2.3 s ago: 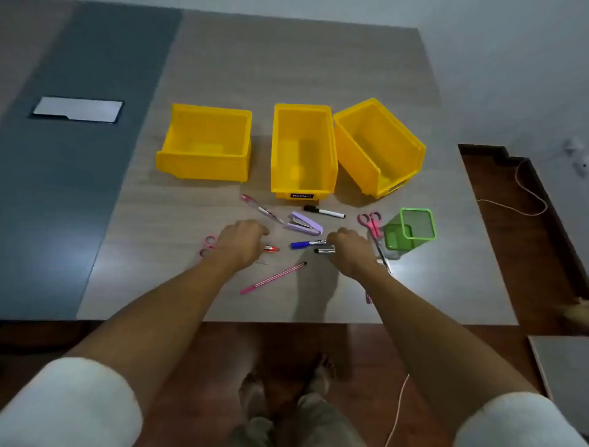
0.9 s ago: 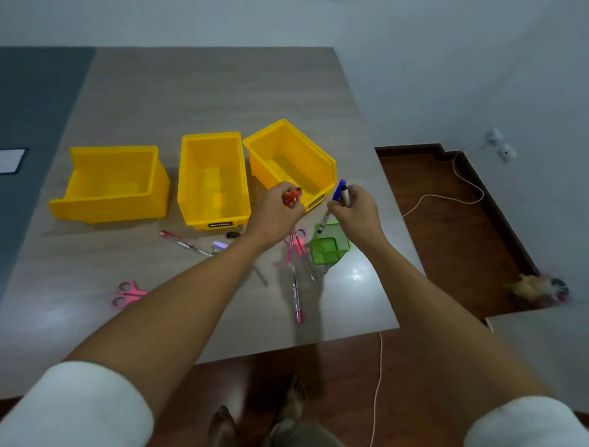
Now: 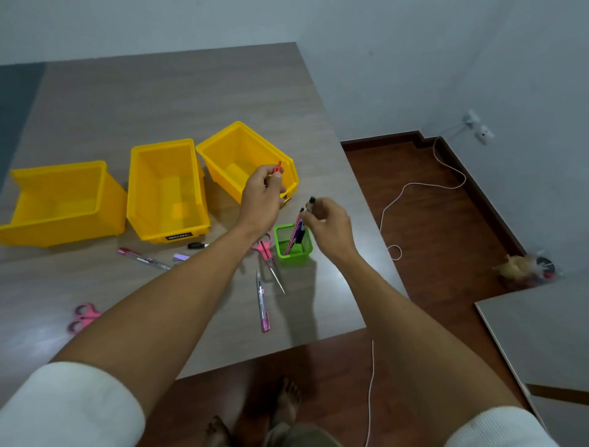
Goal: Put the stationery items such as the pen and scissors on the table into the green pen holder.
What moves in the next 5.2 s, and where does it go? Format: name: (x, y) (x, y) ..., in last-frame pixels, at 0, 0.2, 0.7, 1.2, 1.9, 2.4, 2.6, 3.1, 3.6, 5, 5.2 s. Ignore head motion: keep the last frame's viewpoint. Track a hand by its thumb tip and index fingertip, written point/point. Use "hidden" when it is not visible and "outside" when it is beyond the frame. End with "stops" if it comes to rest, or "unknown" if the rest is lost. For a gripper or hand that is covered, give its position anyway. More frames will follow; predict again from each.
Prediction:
purple stapler: (182, 258) (182, 258) (182, 258) (182, 258) (182, 258) (202, 264) (226, 234) (285, 229) (294, 243) stops
red pen: (278, 171) (285, 205) (288, 218) (292, 231) stops
black-capped white marker: (309, 206) (296, 241) (296, 241) (296, 241) (296, 241) hidden hidden hidden hidden hidden hidden
black-capped white marker: (198, 245) (198, 245) (198, 245) (200, 244) (257, 261) (256, 253) (274, 221) (314, 229) (314, 210) (305, 248) (305, 248)
clear pen with pink cap: (143, 258) (143, 258) (143, 258) (146, 261) (185, 259) (197, 257) (215, 224) (274, 223) (262, 188) (278, 229) (278, 229)
clear pen with pink cap: (261, 302) (261, 302) (261, 302) (261, 302) (261, 302) (243, 297) (251, 253) (296, 246) hidden hidden hidden
left hand: (276, 171)/(283, 174) (283, 186)/(288, 186) (207, 243)/(212, 245) (133, 252)/(125, 256) (176, 267)/(177, 255) (199, 275)/(192, 265) (224, 244)/(221, 235) (297, 243)/(282, 226) (262, 188)/(269, 195) (187, 278)/(181, 271) (153, 303)/(135, 295)
right hand: (303, 213)/(308, 213) (306, 215)/(314, 210) (254, 197)/(252, 195) (211, 250)/(205, 246) (250, 272)/(258, 267) (242, 262)/(248, 256) (262, 225)/(266, 218) (301, 231)/(304, 228) (315, 203)/(318, 198) (271, 274)/(271, 272) (265, 287)/(259, 259)

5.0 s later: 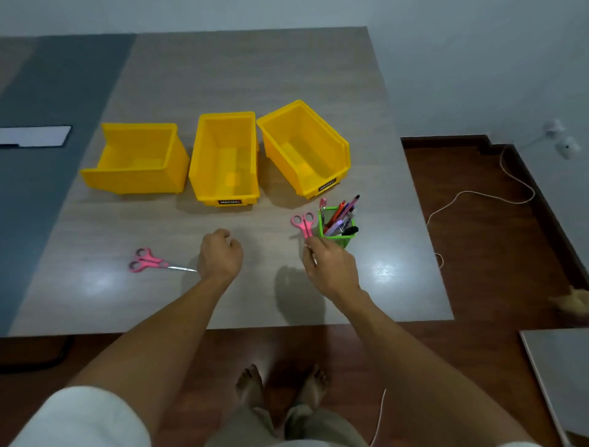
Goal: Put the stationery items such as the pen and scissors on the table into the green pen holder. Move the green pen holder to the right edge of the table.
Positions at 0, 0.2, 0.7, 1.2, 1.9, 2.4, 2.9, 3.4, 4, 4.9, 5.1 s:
green pen holder: (337, 228) (337, 228) (337, 228) (337, 228) (337, 228) (337, 228) (337, 228) (335, 227) (377, 172) (379, 133) (379, 134)
pink scissors: (156, 263) (156, 263) (173, 248) (205, 241) (310, 169) (340, 208) (339, 205) (342, 200) (387, 141) (387, 106) (386, 106)
pink scissors: (306, 229) (306, 227) (270, 233) (255, 243) (359, 181) (347, 207) (342, 207) (345, 202) (391, 144) (391, 106) (391, 107)
left hand: (232, 240)/(227, 233) (199, 257)/(185, 248) (190, 272)/(187, 260) (206, 254)/(193, 234) (310, 173)/(304, 171) (343, 195)/(336, 210) (304, 206)/(309, 213) (323, 232)/(332, 214) (371, 174)/(383, 152) (374, 131)/(386, 117) (365, 131)/(361, 122)
right hand: (310, 249)/(310, 248) (302, 263)/(300, 236) (270, 268)/(269, 248) (242, 254)/(251, 253) (347, 190)/(352, 187) (356, 201)/(350, 228) (376, 219)/(370, 212) (351, 236)/(339, 219) (395, 179)/(385, 165) (398, 130)/(390, 123) (405, 130)/(405, 127)

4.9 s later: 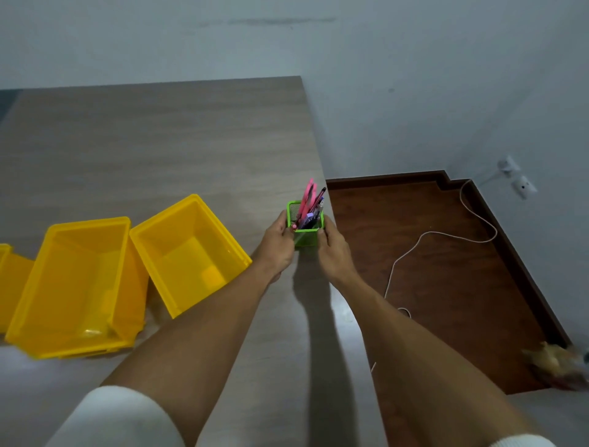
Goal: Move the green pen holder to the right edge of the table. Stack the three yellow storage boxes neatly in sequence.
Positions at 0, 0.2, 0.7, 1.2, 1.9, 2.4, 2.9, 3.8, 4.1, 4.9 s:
yellow storage box: (190, 254) (190, 254) (190, 254) (205, 270) (201, 298) (166, 394) (133, 395) (147, 380) (148, 397) (148, 397)
yellow storage box: (78, 287) (78, 287) (78, 287) (78, 287) (78, 287) (78, 287) (78, 287) (78, 287) (78, 287) (63, 258)
left hand: (295, 229)/(306, 212) (281, 232)/(279, 214) (181, 256)/(161, 233) (153, 296)/(164, 279) (127, 319)/(120, 336) outside outside outside outside outside
right hand: (322, 230)/(313, 218) (329, 233)/(331, 225) (251, 238)/(251, 223) (227, 268)/(227, 269) (215, 312)/(227, 326) (127, 434)/outside outside (62, 423)/(84, 428) (66, 358)/(86, 358) (85, 292)/(94, 298)

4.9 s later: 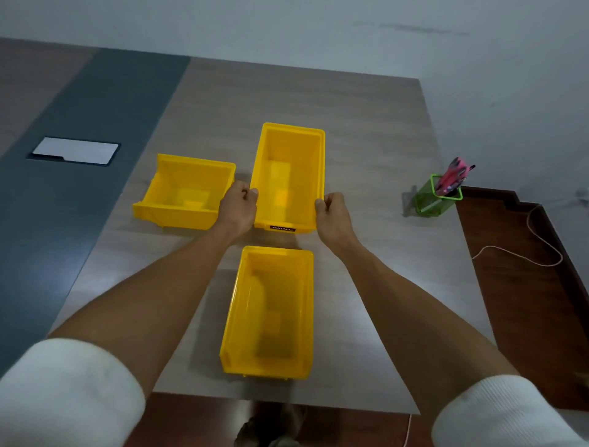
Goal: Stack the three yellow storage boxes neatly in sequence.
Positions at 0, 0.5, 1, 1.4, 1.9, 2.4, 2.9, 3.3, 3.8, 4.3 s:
yellow storage box: (269, 312) (269, 312) (269, 312) (269, 312) (269, 312) (269, 312) (278, 323) (276, 325) (279, 309) (282, 270)
yellow storage box: (288, 178) (292, 191) (265, 287) (266, 313) (266, 306) (272, 292) (270, 293) (272, 290) (273, 264) (281, 212)
left hand: (253, 188)/(255, 194) (246, 193)/(247, 204) (204, 302)/(201, 315) (203, 336)/(201, 347) (205, 334)/(209, 346) (218, 366)/(235, 353) (217, 367)/(233, 347) (219, 366)/(230, 340) (227, 333)/(244, 323) (241, 262)/(255, 258)
right hand: (321, 199)/(322, 206) (337, 197)/(336, 210) (318, 309)/(315, 333) (319, 337)/(317, 353) (311, 336)/(313, 354) (298, 367)/(296, 348) (292, 374)/(291, 356) (291, 378)/(295, 350) (292, 339)/(290, 323) (299, 270)/(302, 255)

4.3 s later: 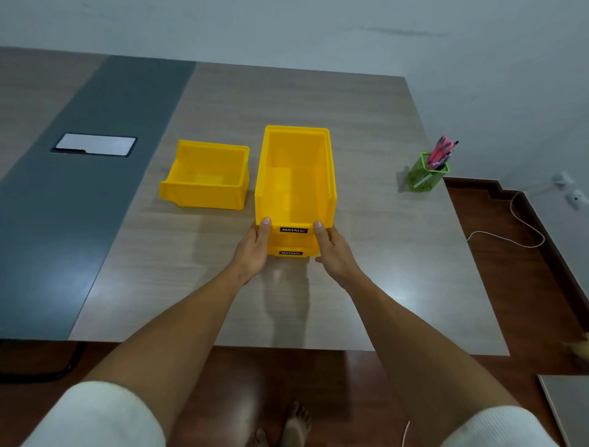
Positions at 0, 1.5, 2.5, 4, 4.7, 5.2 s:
yellow storage box: (293, 244) (294, 232) stops
yellow storage box: (295, 180) (297, 195) stops
yellow storage box: (207, 175) (202, 172) (208, 187) (281, 107) (299, 130) (299, 130)
left hand: (268, 215)/(275, 220) (163, 156)/(163, 149) (159, 163)/(160, 162) (230, 97)/(230, 112) (261, 119)/(255, 138) (263, 172)/(268, 169)
right hand: (317, 222)/(316, 215) (216, 156)/(234, 152) (234, 169)/(254, 159) (327, 99)/(329, 117) (342, 124)/(337, 147) (333, 175)/(325, 170)

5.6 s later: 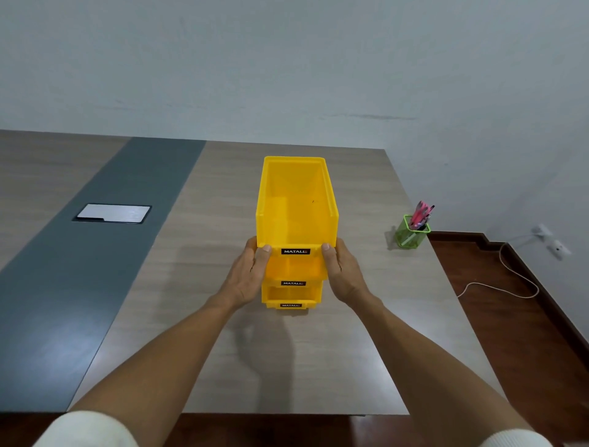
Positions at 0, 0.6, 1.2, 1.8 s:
yellow storage box: (292, 297) (291, 295) (287, 287) (288, 278)
yellow storage box: (294, 270) (293, 269) (289, 260) (289, 250)
yellow storage box: (296, 206) (295, 204) (291, 197) (291, 189)
left hand: (268, 244)/(271, 238) (270, 242)/(269, 235) (265, 232)/(272, 232) (267, 222)/(274, 224)
right hand: (326, 243)/(319, 239) (324, 243)/(318, 238) (318, 232)/(309, 231) (318, 222)/(309, 223)

